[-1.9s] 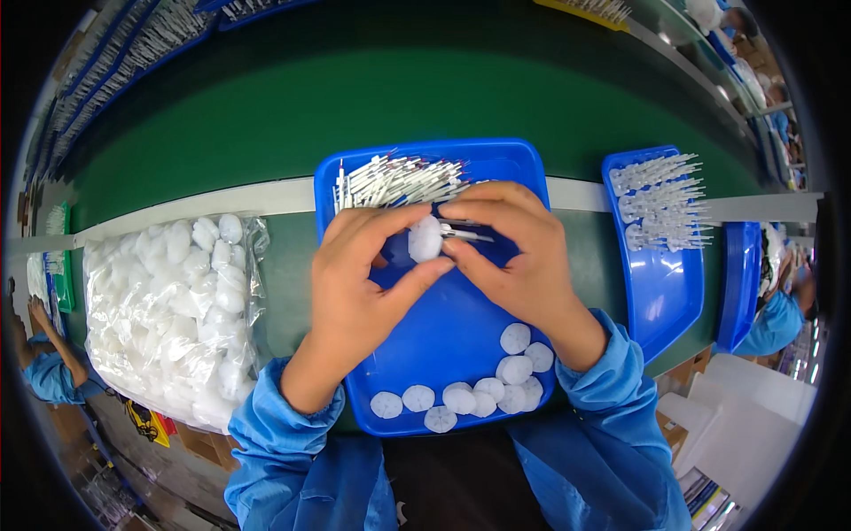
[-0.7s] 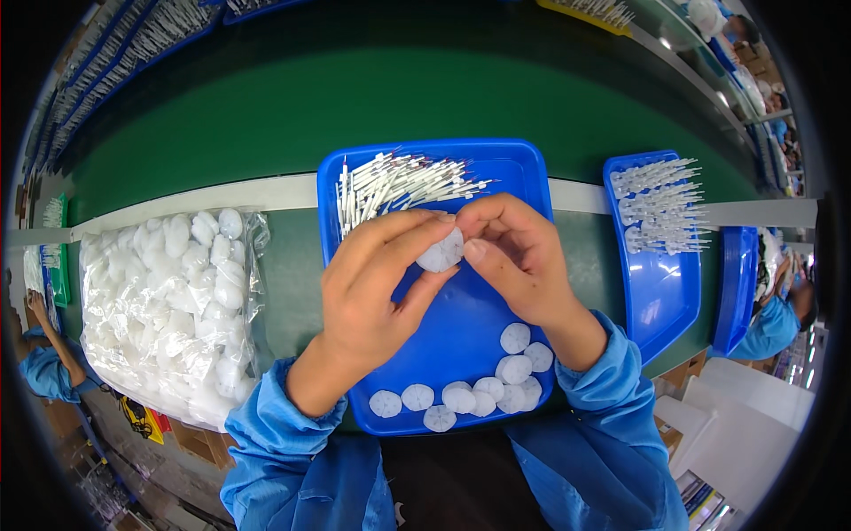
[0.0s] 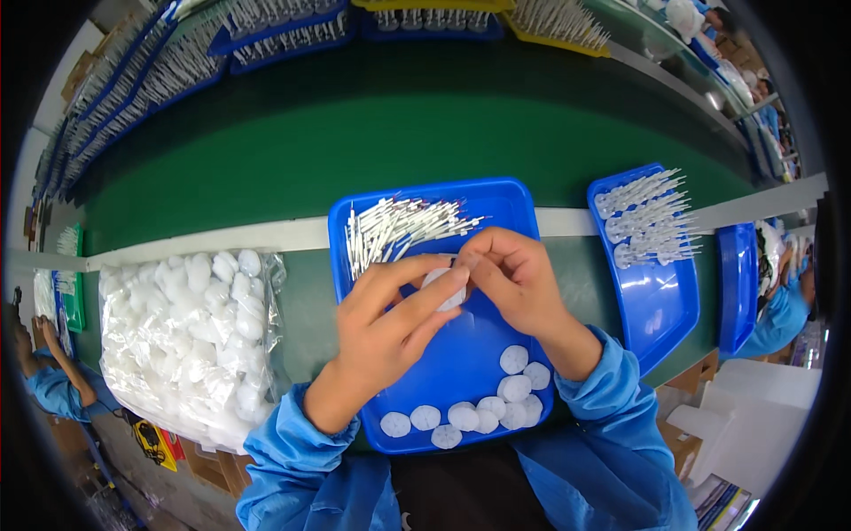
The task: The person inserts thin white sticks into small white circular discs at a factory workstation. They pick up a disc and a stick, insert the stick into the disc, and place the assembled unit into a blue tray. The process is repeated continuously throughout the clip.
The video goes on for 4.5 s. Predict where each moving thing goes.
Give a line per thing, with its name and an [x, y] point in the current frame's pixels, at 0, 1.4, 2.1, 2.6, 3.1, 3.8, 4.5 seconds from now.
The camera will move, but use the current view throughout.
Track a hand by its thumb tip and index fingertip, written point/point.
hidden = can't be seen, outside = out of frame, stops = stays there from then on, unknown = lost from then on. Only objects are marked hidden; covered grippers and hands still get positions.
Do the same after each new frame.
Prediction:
white perforated disc: [445, 288] [415, 261] [445, 260] [436, 273] [449, 283] [419, 290] [427, 305]
left hand: [448, 306]/[450, 270] [412, 270]/[423, 238] [447, 281]/[432, 239] [440, 292]/[437, 256] [453, 299]/[451, 261] [429, 316]/[432, 281] [420, 296]/[430, 274]
right hand: [463, 267]/[461, 259] [455, 280]/[451, 260] [464, 264]/[466, 250] [452, 285]/[447, 249] [465, 288]/[461, 258] [457, 277]/[452, 274] [456, 280]/[454, 271]

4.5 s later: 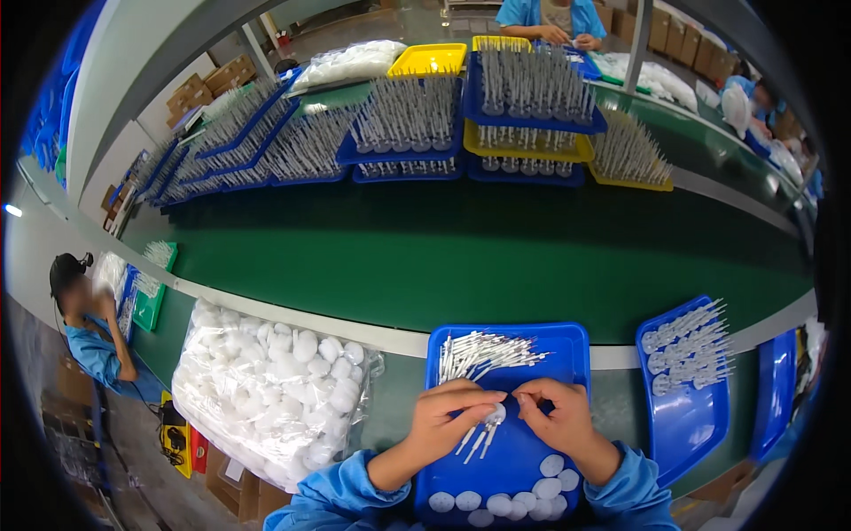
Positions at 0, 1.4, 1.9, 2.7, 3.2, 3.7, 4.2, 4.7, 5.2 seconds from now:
white perforated disc: [493, 414] [485, 367] [491, 369] [496, 379] [499, 385] [507, 392] stops
thin white stick: hidden [549, 379] [522, 383] [514, 381] [521, 382] hidden hidden hidden hidden
left hand: [490, 407]/[500, 391] [481, 372]/[487, 351] [482, 376]/[490, 356] [494, 391]/[501, 370] [504, 405]/[501, 368] [506, 410]/[514, 374] [508, 404]/[518, 374] [506, 407]/[516, 381] [504, 405]/[509, 374]
right hand: [518, 398]/[519, 391] [529, 383]/[528, 372] [514, 389]/[517, 375] [513, 385]/[519, 378] [517, 386]/[518, 371] [518, 397]/[518, 373] [514, 402]/[517, 378] [520, 401]/[521, 380] [509, 413]/[524, 384]

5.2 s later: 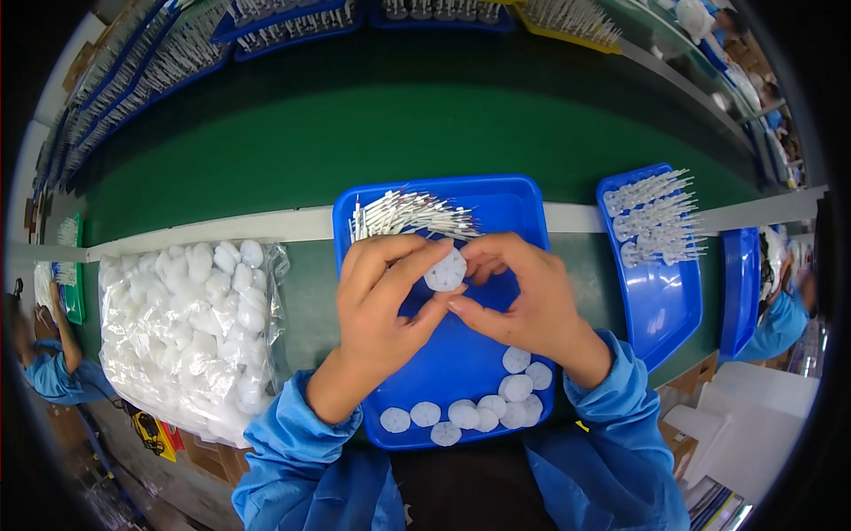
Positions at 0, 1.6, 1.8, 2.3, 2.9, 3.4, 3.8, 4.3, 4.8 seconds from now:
white perforated disc: [445, 269] [419, 247] [418, 243] [431, 252] [437, 259] [434, 261] [444, 270] [448, 272] [471, 291]
left hand: [446, 286]/[445, 243] [408, 267]/[409, 226] [408, 266]/[409, 229] [424, 272]/[431, 238] [431, 276]/[435, 246] [443, 286]/[432, 235] [442, 292]/[448, 244] [444, 295]/[456, 240] [456, 312]/[480, 264]
right hand: [454, 297]/[467, 255] [467, 275]/[461, 256] [469, 275]/[462, 256] [467, 270]/[465, 256] [466, 273]/[471, 261] [480, 255]/[476, 233] [461, 277]/[462, 246] [467, 277]/[468, 255] [481, 302]/[481, 271]

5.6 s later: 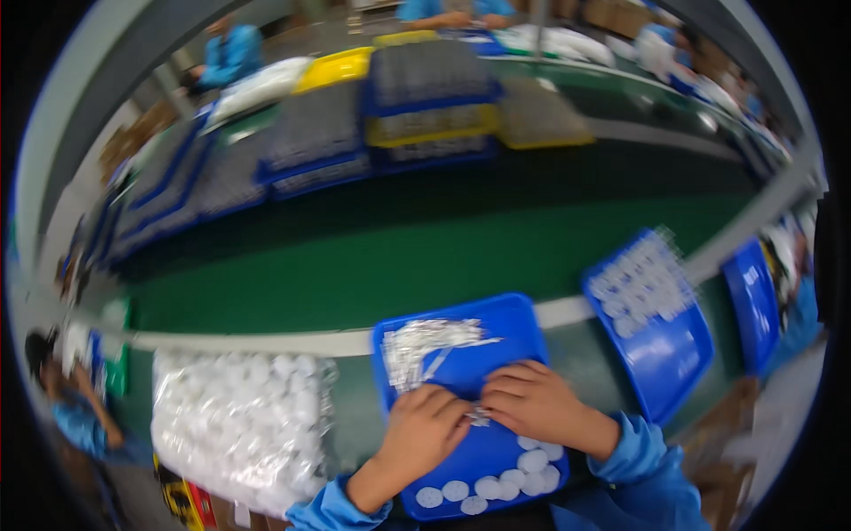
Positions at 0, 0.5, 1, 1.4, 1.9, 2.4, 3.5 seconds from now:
white perforated disc: [476, 414] [624, 353] [662, 322] stops
thin white stick: hidden hidden hidden hidden [468, 355] [535, 372] [529, 368]
left hand: [463, 422]/[466, 410] [427, 431]/[434, 417] [430, 424]/[439, 414] [418, 408]/[414, 400] [459, 503]/[477, 473] [524, 501]/[548, 480] [536, 467]/[538, 444]
right hand: [493, 414]/[487, 403] [632, 362]/[637, 358] [654, 343]/[662, 339] [524, 376]/[530, 365] [488, 355]/[481, 350] [522, 380]/[521, 370] [516, 377]/[518, 367]

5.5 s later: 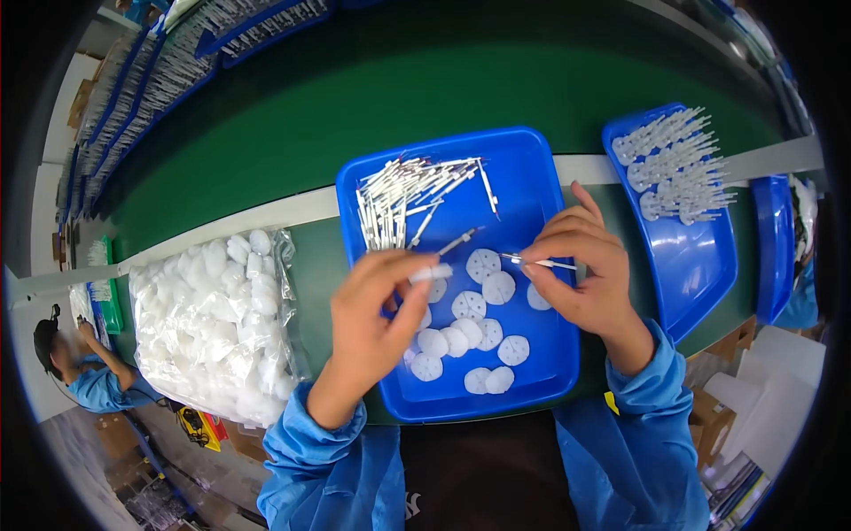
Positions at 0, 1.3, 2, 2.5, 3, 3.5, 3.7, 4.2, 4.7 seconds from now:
white perforated disc: [431, 273] [412, 205] [422, 213] [418, 203] [419, 200] [417, 209] [409, 203] [418, 203] [431, 215]
thin white stick: [541, 262] [464, 218] [459, 226] [472, 217] [470, 220] [449, 227] [466, 224] [469, 221] [476, 217]
bunch of thin white sticks: [391, 303] [383, 243] [384, 251] [382, 230] [381, 242] [383, 239] [384, 237] [386, 234] [397, 255]
left hand: [426, 278]/[435, 252] [413, 220]/[412, 184] [422, 220]/[419, 190] [422, 217]/[417, 184] [418, 213]/[410, 177] [421, 215]/[412, 187] [412, 211]/[403, 180] [422, 217]/[413, 179] [433, 227]/[431, 192]
right hand: [522, 270]/[521, 261] [456, 229]/[456, 211] [458, 235]/[456, 218] [465, 229]/[467, 212] [463, 229]/[463, 209] [467, 236]/[459, 218] [465, 233]/[462, 211] [463, 230]/[463, 210] [457, 224]/[467, 212]

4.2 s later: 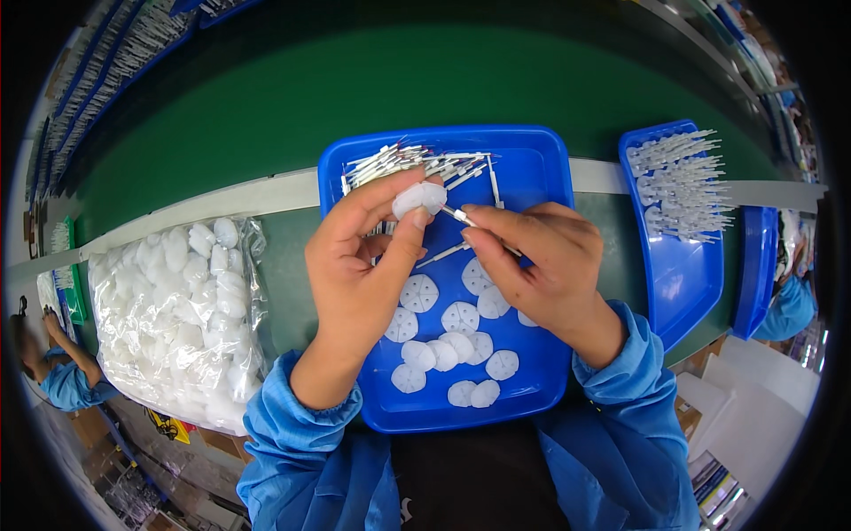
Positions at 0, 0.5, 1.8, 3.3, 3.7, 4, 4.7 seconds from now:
white perforated disc: [419, 200] [434, 216] [469, 259] [403, 207] [405, 205] [416, 207] [427, 223]
thin white stick: [477, 226] [485, 222] hidden [440, 255] [437, 244] [445, 241] [451, 235]
bunch of thin white sticks: [379, 235] [391, 260] hidden [364, 250] [370, 248] [377, 248] [380, 251]
left hand: [423, 217]/[415, 170] [433, 229]/[437, 189] [455, 268]/[452, 266] [409, 221]/[408, 182] [403, 221]/[411, 180] [408, 221]/[419, 183] [418, 240]/[428, 200]
right hand: [468, 235]/[473, 213] [462, 228]/[475, 216] [485, 242]/[475, 222] [461, 238]/[458, 220] [454, 238]/[454, 217] [468, 232]/[467, 212] [454, 224]/[463, 215]

